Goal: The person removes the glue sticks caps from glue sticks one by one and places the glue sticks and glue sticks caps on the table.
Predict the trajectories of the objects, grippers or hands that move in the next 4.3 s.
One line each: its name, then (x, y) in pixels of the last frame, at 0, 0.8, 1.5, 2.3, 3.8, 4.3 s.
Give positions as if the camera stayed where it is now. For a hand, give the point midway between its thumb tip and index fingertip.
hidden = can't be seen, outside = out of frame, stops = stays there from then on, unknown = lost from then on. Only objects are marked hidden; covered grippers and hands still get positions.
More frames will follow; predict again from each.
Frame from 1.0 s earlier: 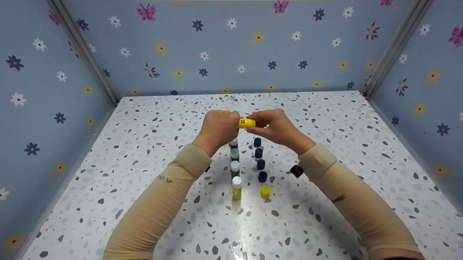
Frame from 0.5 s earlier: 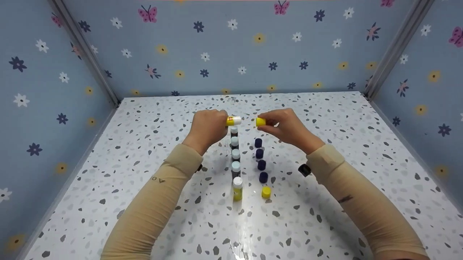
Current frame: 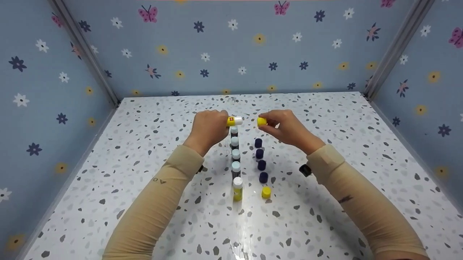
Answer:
yellow glue stick: (231, 121) (225, 118) (218, 111) (216, 111) (231, 120) (233, 123)
yellow glue stick cap: (262, 122) (256, 120) (256, 127) (256, 133) stops
left hand: (220, 119) (220, 120) (220, 113) (216, 111) (229, 119) (229, 122)

